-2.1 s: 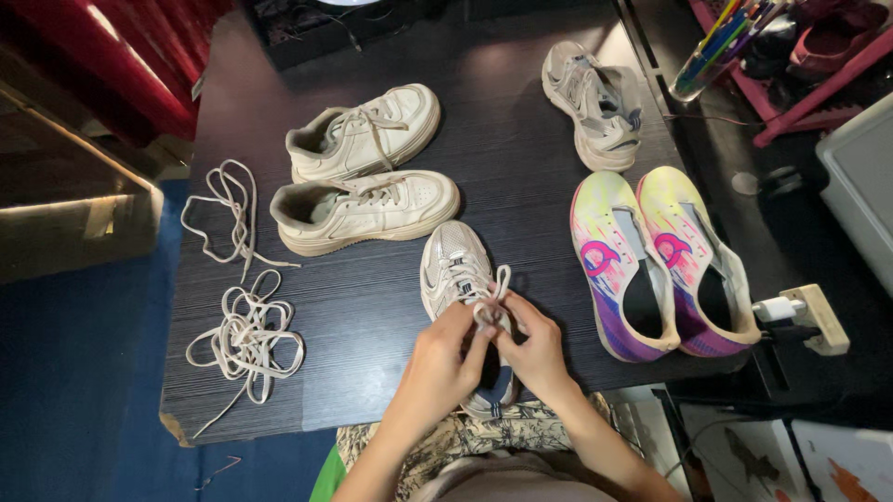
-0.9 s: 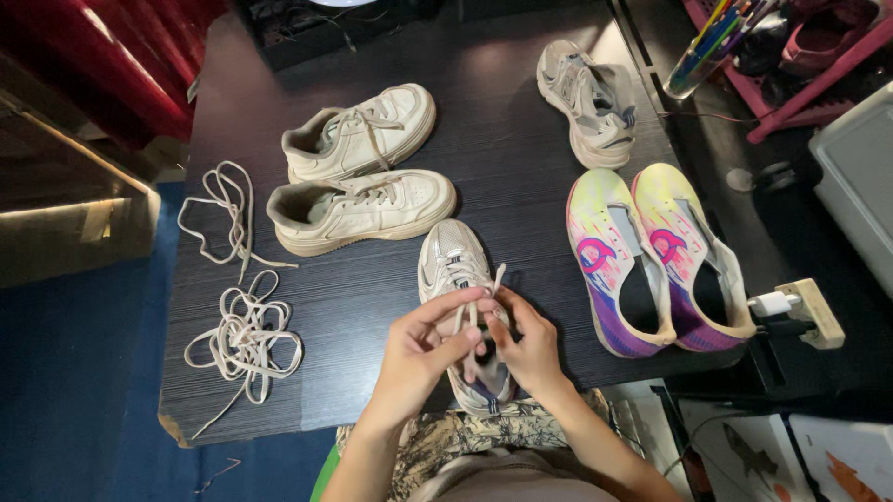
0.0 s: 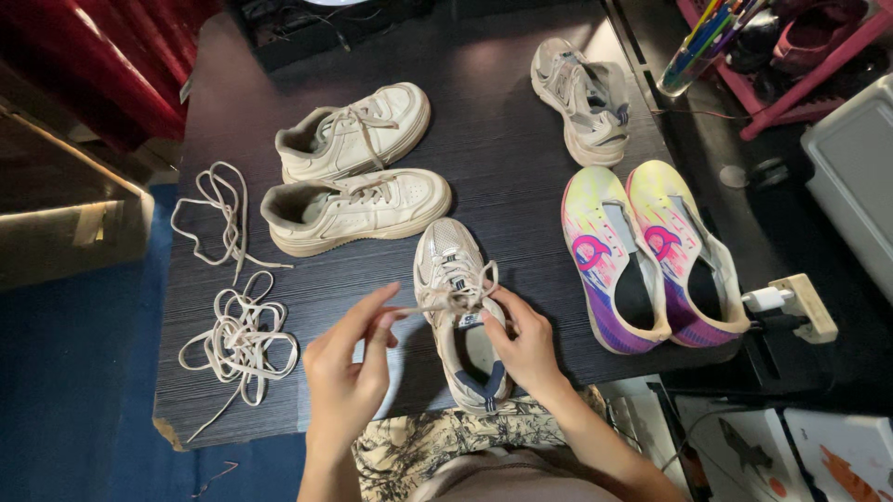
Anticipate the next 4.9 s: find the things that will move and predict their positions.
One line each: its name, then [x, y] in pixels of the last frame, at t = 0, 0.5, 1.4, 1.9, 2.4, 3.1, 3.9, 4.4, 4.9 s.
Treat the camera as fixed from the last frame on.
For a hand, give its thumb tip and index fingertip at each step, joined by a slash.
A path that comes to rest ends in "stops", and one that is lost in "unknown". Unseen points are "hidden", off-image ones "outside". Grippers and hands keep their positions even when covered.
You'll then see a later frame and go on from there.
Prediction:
white shoelace: [455, 296] [427, 302] [437, 282] [432, 280] [433, 287] [470, 296] [477, 290] [466, 298] [462, 285]
left hand: [387, 316]/[390, 284] [131, 318]/[126, 300] [434, 301]/[425, 291] [394, 276]/[393, 273] [440, 317]/[435, 301] [387, 289]/[391, 278] [436, 274]/[443, 271] [203, 253]/[183, 233] [350, 264]/[312, 243]
right hand: [486, 314]/[488, 288] [489, 318]/[487, 290] [476, 313]/[469, 290] [470, 304]/[471, 293] [472, 312]/[472, 306] [505, 291]/[495, 300] [683, 253]/[662, 253] [661, 183]/[630, 185] [502, 307]/[501, 300]

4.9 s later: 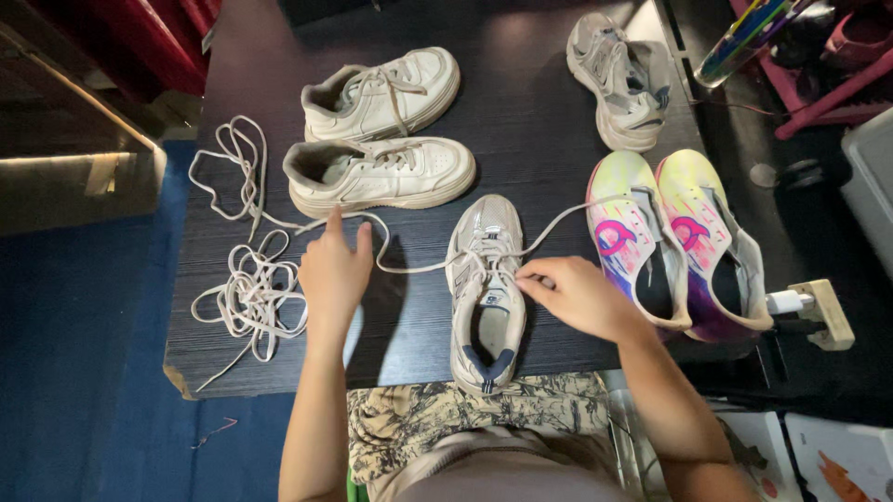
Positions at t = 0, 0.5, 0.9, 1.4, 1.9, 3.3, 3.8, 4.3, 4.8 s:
off-white sneaker with navy heel: [487, 290] [471, 286] [468, 271] [477, 276] [480, 286] [482, 283] stops
white shoelace: [486, 259] [486, 259] [483, 255] [494, 261] [492, 276] [498, 276] [500, 274] [493, 278] [502, 273]
left hand: [371, 229]/[332, 205] [449, 289]/[448, 247] [487, 300]/[470, 281] [477, 304]/[478, 283] [477, 316]/[479, 296] [483, 318]/[490, 296] [481, 312]/[486, 296] [477, 312]/[483, 295] [477, 300]/[482, 285]
right hand: [523, 284]/[521, 278] [513, 278]/[508, 277] [505, 286]/[503, 275] [517, 256]/[525, 250] [502, 307]/[494, 296] [497, 328]/[497, 318] [525, 285]/[531, 252] [503, 323]/[504, 318] [534, 293]/[527, 260]

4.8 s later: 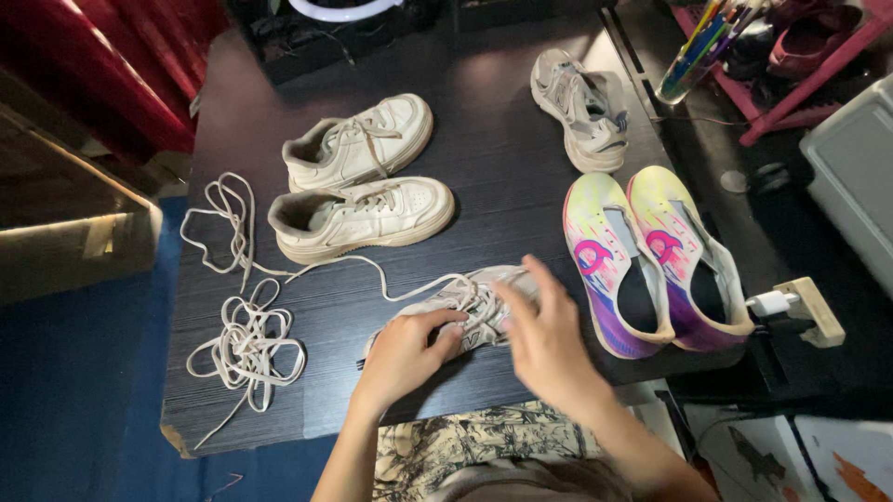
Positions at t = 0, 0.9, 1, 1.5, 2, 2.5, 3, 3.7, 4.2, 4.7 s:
white shoelace: [479, 305] [483, 314] [482, 312] [479, 309] [469, 301] [459, 300] stops
left hand: [457, 334]/[463, 318] [456, 326]/[462, 316] [459, 327]/[462, 315] [452, 335]/[445, 327] [441, 331]/[427, 315] [438, 323]/[436, 301] stops
right hand: [512, 321]/[501, 291] [502, 433]/[515, 429] [518, 428]/[529, 424] [545, 300]/[553, 299] [481, 303]/[480, 292] [454, 303]/[459, 298] [452, 308]/[443, 299] [457, 307]/[451, 300] [474, 287]/[453, 269] [460, 294]/[460, 289]

